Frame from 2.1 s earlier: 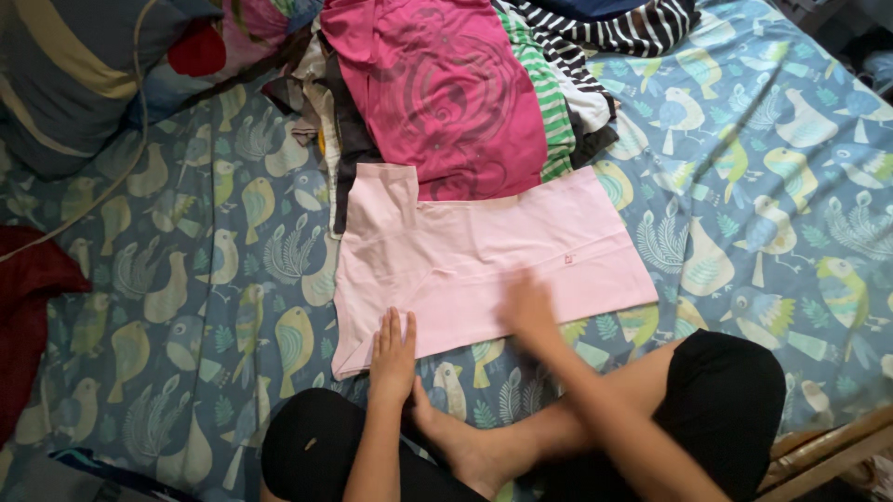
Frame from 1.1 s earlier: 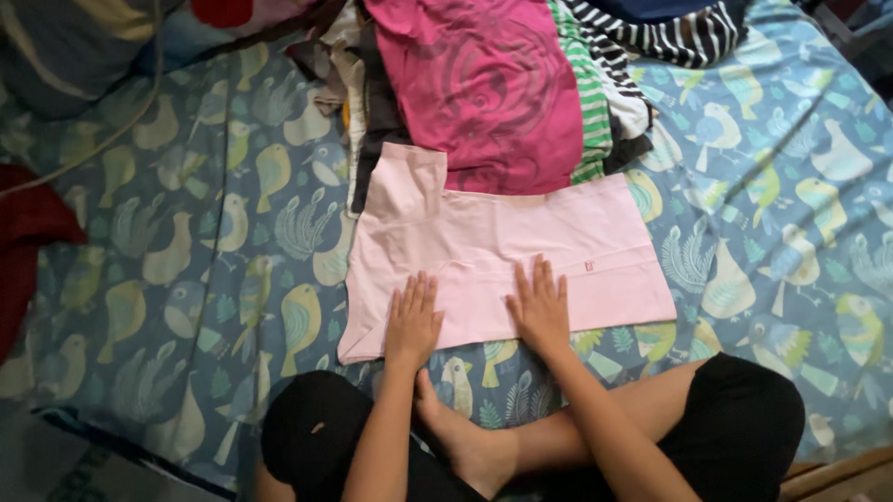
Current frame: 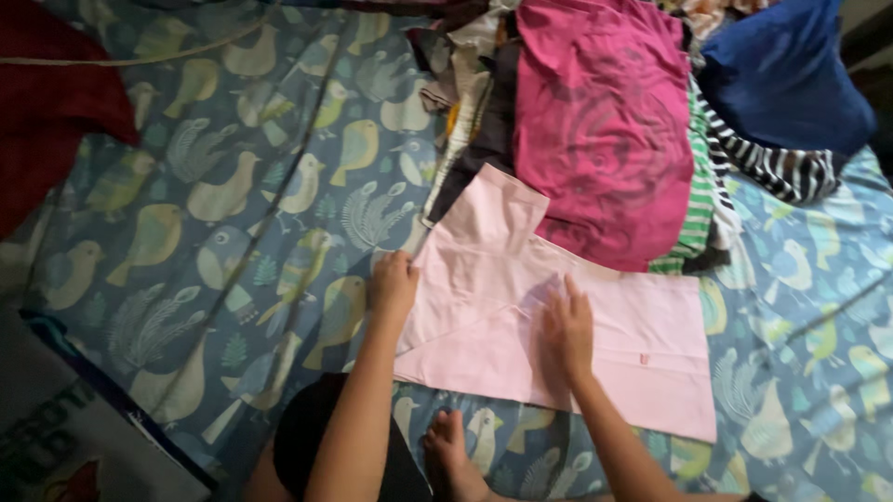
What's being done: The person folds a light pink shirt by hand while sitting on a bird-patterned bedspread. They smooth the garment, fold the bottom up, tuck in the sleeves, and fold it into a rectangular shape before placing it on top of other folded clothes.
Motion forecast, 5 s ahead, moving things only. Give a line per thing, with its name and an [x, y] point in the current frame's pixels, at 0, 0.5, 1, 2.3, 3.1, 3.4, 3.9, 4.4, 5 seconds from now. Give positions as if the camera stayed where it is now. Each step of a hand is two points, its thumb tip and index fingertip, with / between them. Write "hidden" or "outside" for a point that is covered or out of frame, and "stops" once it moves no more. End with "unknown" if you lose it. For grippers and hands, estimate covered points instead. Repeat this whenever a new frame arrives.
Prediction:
light pink shirt: [541, 322] [541, 335] [548, 337] [558, 350] [525, 311] [529, 309] [551, 314] stops
left hand: [415, 268]/[408, 261] [419, 269]/[408, 256] [417, 274]/[405, 259] [406, 264]/[410, 260] [497, 329]/[490, 303] [497, 326]/[493, 305] [496, 326]/[498, 307] [489, 318]/[495, 307] [489, 322]/[498, 304]
right hand: [542, 313]/[547, 288] [497, 205]/[496, 167] [505, 190]/[517, 185] [511, 392]/[498, 379] [640, 263]/[654, 257] [645, 291]/[656, 279] [702, 316]/[703, 310] [669, 350]/[691, 346] [692, 363]/[698, 351]

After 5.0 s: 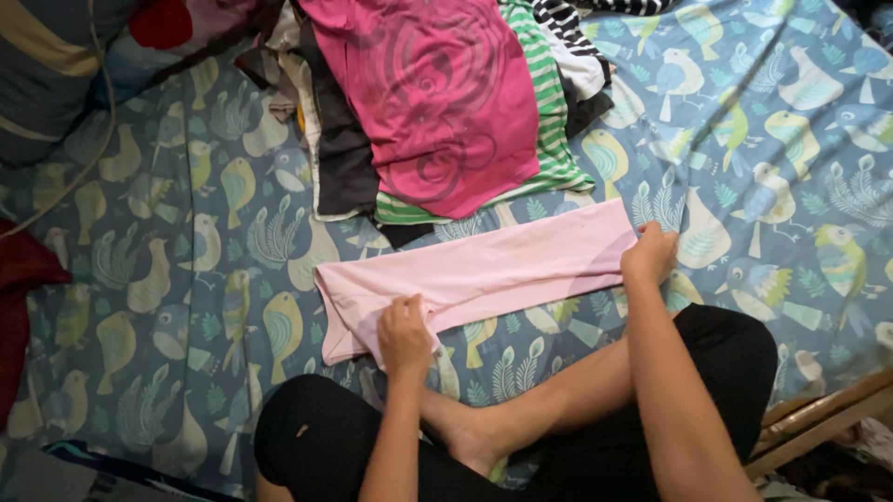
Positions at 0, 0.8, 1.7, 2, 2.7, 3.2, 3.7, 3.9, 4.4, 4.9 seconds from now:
light pink shirt: [474, 275] [477, 274] [469, 274] [464, 273] [460, 276] [459, 283] stops
left hand: [419, 316]/[420, 296] [461, 330]/[449, 293] [462, 329]/[457, 295] [463, 331]/[454, 299] [460, 331]/[449, 299] [503, 278]/[481, 246] [483, 347]/[453, 310] stops
right hand: [641, 243]/[642, 229] [576, 217]/[601, 194] [499, 256]/[511, 226] [456, 265]/[459, 231] [572, 214]/[597, 187] [527, 243]/[550, 212] [506, 250]/[524, 220] [451, 290]/[457, 252] [462, 277]/[468, 242] [575, 233]/[607, 213]

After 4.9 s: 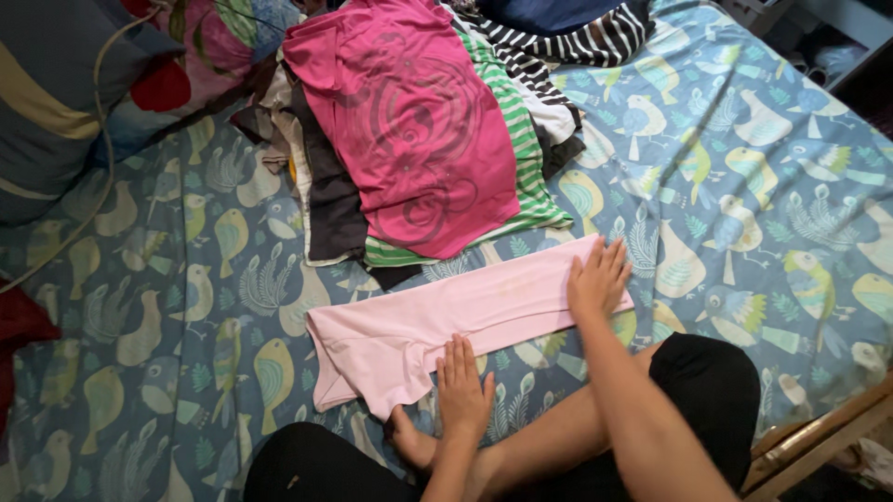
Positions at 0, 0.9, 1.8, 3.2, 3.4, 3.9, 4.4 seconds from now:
light pink shirt: [467, 312] [471, 315] [479, 312] [467, 332] [459, 335] [436, 356] [421, 368]
left hand: [491, 374]/[462, 339] [492, 377]/[465, 342] [503, 377]/[473, 340] [358, 375]/[350, 388] [380, 396]/[365, 397] [376, 391]/[378, 386] [295, 359]/[296, 349]
right hand: [575, 257]/[605, 237] [466, 312]/[471, 275] [554, 258]/[572, 230] [486, 320]/[489, 286] [486, 313]/[494, 280] [377, 444]/[365, 389] [371, 402]/[364, 392]

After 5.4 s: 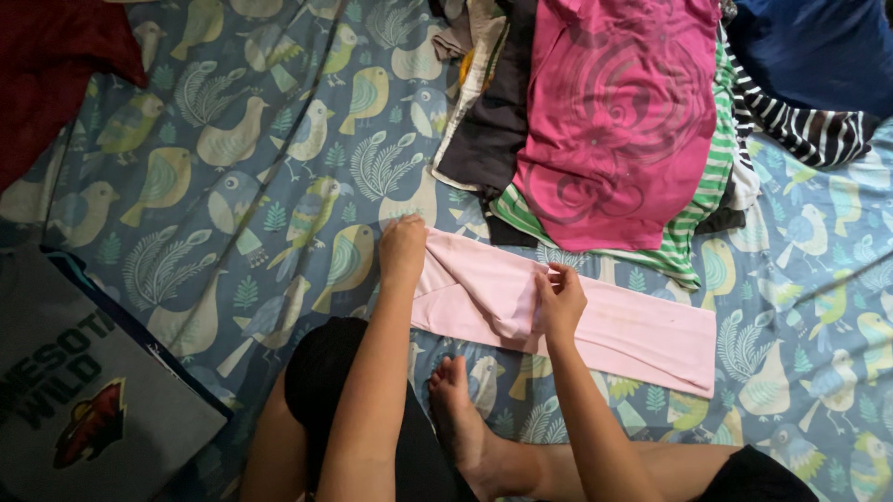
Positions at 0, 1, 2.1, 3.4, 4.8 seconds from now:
light pink shirt: [551, 314] [546, 313] [564, 302] [563, 310] [564, 297]
left hand: [426, 230]/[422, 230] [463, 249]/[445, 206] [513, 285]/[506, 245] [498, 282]/[498, 247] [523, 326]/[529, 284]
right hand: [540, 276]/[550, 268] [492, 327]/[504, 297] [514, 333]/[527, 331] [513, 291]/[535, 259] [667, 304]/[700, 298]

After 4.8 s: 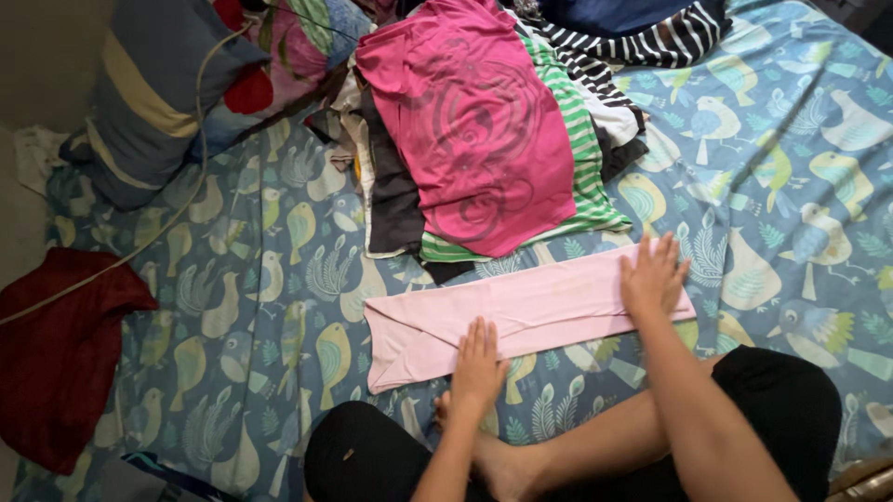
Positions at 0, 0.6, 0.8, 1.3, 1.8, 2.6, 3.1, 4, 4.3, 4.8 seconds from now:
left hand: [505, 359]/[487, 322] [517, 365]/[497, 330] [515, 363]/[495, 329] [515, 366]/[498, 331] [514, 369]/[497, 333] [517, 370]/[499, 335] stops
right hand: [622, 257]/[648, 232] [492, 304]/[493, 270] [494, 316]/[494, 282] [517, 295]/[515, 265] [583, 269]/[601, 243] [504, 325]/[503, 292] [539, 284]/[553, 252] [495, 308]/[497, 274] [537, 290]/[545, 257] [656, 269]/[673, 252]

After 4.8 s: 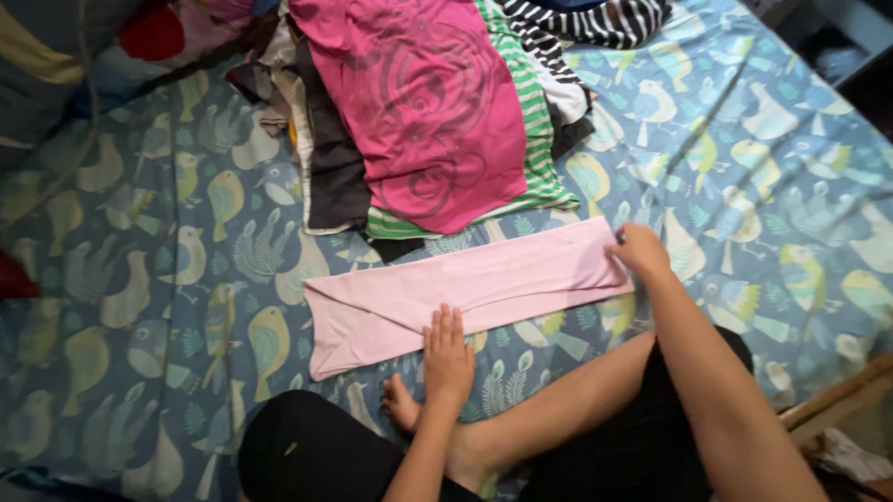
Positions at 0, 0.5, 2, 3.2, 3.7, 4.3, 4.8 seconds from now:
light pink shirt: [467, 291] [456, 293] [405, 317] [446, 321] stops
left hand: [470, 345]/[454, 309] [468, 344]/[451, 309] [339, 336]/[326, 340] [423, 326]/[392, 296] [425, 322]/[396, 294] stops
right hand: [602, 247]/[618, 232] [595, 250]/[614, 246] [476, 312]/[482, 307] [472, 287]/[476, 255] [486, 290]/[494, 258] [441, 306]/[444, 270] [423, 318]/[418, 284]

